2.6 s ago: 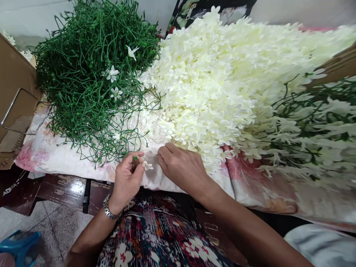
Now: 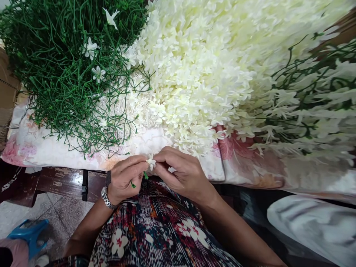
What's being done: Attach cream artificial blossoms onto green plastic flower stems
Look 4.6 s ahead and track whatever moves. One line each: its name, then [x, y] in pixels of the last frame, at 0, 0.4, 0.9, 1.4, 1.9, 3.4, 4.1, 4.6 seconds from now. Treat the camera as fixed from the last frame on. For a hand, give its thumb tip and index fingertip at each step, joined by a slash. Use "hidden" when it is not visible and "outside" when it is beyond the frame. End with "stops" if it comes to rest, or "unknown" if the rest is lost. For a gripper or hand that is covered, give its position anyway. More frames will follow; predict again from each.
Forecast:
green plastic flower stem: [142, 177] [138, 168] [132, 162] [130, 162] [129, 163] [141, 167] stops
cream artificial blossom: [151, 162] [151, 164] [147, 164] [145, 164] [144, 165] [152, 163] [154, 162] [150, 160]
left hand: [137, 170]/[152, 167] [143, 167]/[149, 162] [142, 162]/[143, 162] [141, 162]/[141, 162] [140, 162]/[140, 164] [143, 165]/[152, 163] [144, 165]/[151, 165] [143, 163]/[149, 164]
right hand: [157, 164]/[153, 165] [156, 166]/[153, 166] [154, 170]/[150, 164] [149, 168]/[143, 158] [150, 172]/[143, 154] [159, 166]/[153, 164] [158, 162]/[154, 163] [153, 160]/[150, 161]

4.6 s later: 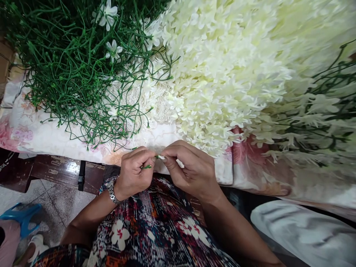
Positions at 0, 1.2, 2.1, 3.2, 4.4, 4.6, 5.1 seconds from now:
green plastic flower stem: [151, 162] [148, 167] [149, 164] hidden [137, 159] [139, 158] [145, 159]
cream artificial blossom: [162, 157] [163, 159] [159, 157] hidden [146, 188] [147, 187] [152, 187]
left hand: [152, 159]/[160, 161] [154, 163]/[162, 165] [151, 161]/[157, 166] [158, 167]/[170, 166] [152, 154]/[157, 155] [152, 154]/[157, 154] [158, 155]/[163, 157]
right hand: [166, 157]/[162, 158] [173, 164]/[166, 164] [167, 161]/[161, 161] [173, 180]/[164, 175] [223, 143]/[221, 139] [213, 141]/[212, 136] [219, 138]/[214, 137]

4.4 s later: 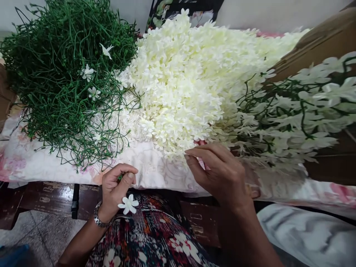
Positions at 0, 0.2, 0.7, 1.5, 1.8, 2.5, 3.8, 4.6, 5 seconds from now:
green plastic flower stem: [121, 178] [122, 177] [128, 177] [130, 177] [131, 177] [92, 187] [111, 177] [129, 190] [123, 185]
cream artificial blossom: [129, 204] [130, 203] [135, 203] [142, 200] [144, 202] [109, 200] [126, 194] [141, 202] [137, 205]
cream artificial blossom: hidden hidden hidden [185, 155] [157, 166] [107, 174] [122, 167] [135, 169] [136, 176]
left hand: [133, 172]/[137, 172] [133, 172]/[138, 172] [138, 172]/[143, 174] [141, 171]/[145, 170] [144, 172]/[148, 164] [101, 176]/[101, 178] [117, 169]/[119, 172] [133, 180]/[138, 178] [133, 176]/[135, 174]
right hand: [189, 157]/[186, 154] [184, 156]/[183, 152] [188, 153]/[184, 153] [191, 154]/[187, 149] [165, 166]/[162, 165] [129, 167]/[128, 164] [150, 163]/[149, 166] [143, 174]/[138, 175] [141, 178]/[136, 178]

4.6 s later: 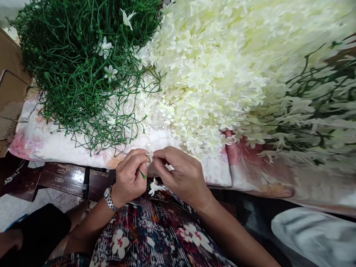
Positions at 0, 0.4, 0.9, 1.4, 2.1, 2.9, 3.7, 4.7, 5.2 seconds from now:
green plastic flower stem: [143, 174] [136, 170] [124, 161] [134, 162] [151, 164] [151, 161] [150, 162] [149, 162] [154, 162]
cream artificial blossom: [155, 187] [150, 189] [136, 184] [142, 191] [161, 190] [152, 190] [152, 185] [144, 186] [154, 189]
cream artificial blossom: [150, 154] [150, 161] [145, 156] [151, 160] [157, 162] [159, 157] [156, 156] [156, 159] [158, 161]
left hand: [147, 165]/[153, 164] [147, 162]/[150, 160] [141, 156]/[140, 157] [145, 159]/[148, 159] [151, 166]/[163, 159] [153, 159]/[153, 164] [153, 160]/[153, 164] [152, 160]/[153, 163] [154, 162]/[155, 166]
right hand: [159, 159]/[153, 160] [156, 164]/[151, 163] [149, 174]/[151, 151] [155, 163]/[152, 159] [162, 164]/[160, 163] [164, 160]/[163, 161] [160, 158]/[160, 159] [164, 164]/[159, 161] [165, 163]/[159, 163]

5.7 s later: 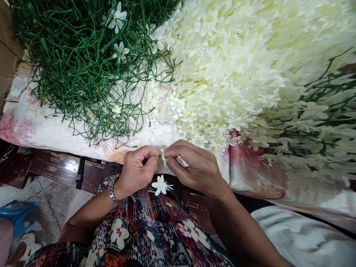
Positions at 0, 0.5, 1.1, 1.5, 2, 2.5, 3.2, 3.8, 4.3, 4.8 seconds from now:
cream artificial blossom: [161, 185] [159, 188] [165, 179] [165, 178] [166, 174] [161, 179] [161, 183] [159, 185] [148, 182] [159, 188]
cream artificial blossom: [163, 156] [161, 157] [167, 157] [167, 157] [164, 157] [163, 156] [162, 153] [162, 153] [168, 156] [171, 156]
left hand: [156, 158]/[159, 161] [155, 158]/[158, 162] [158, 160]/[162, 164] [157, 160]/[160, 163] [158, 159]/[160, 165] [155, 159]/[160, 158] [155, 156]/[160, 156] [155, 155]/[159, 156] [166, 156]/[163, 159] [166, 156]/[166, 159]
right hand: [170, 158]/[165, 159] [167, 158]/[163, 159] [175, 161]/[169, 160] [174, 160]/[168, 160] [169, 160]/[166, 160] [169, 162]/[167, 160] [167, 157]/[164, 158] [171, 158]/[168, 155] [185, 162]/[186, 155] [177, 163]/[175, 157]

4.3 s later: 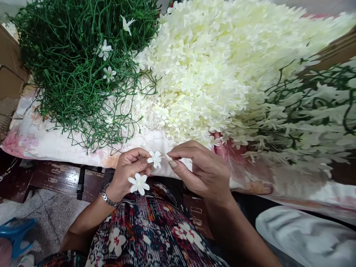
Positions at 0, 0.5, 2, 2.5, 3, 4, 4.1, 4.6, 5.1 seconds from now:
green plastic flower stem: [146, 163] [152, 161] [322, 149] hidden hidden hidden hidden hidden hidden
cream artificial blossom: [139, 183] [150, 188] [287, 166] hidden hidden hidden hidden hidden hidden
cream artificial blossom: [155, 159] [158, 159] [323, 129] hidden hidden hidden hidden hidden hidden
green plastic flower stem: hidden hidden hidden hidden hidden [139, 122] [138, 125] [138, 125] [154, 120]
left hand: [153, 159]/[151, 162] [154, 159]/[155, 162] [146, 157]/[150, 145] [145, 158]/[150, 155] [122, 152]/[127, 145] [119, 145]/[122, 132] [120, 142]/[123, 127] [119, 138]/[128, 131] [110, 134]/[116, 122]
right hand: [171, 163]/[168, 156] [164, 165]/[161, 159] [279, 137]/[282, 135] unknown

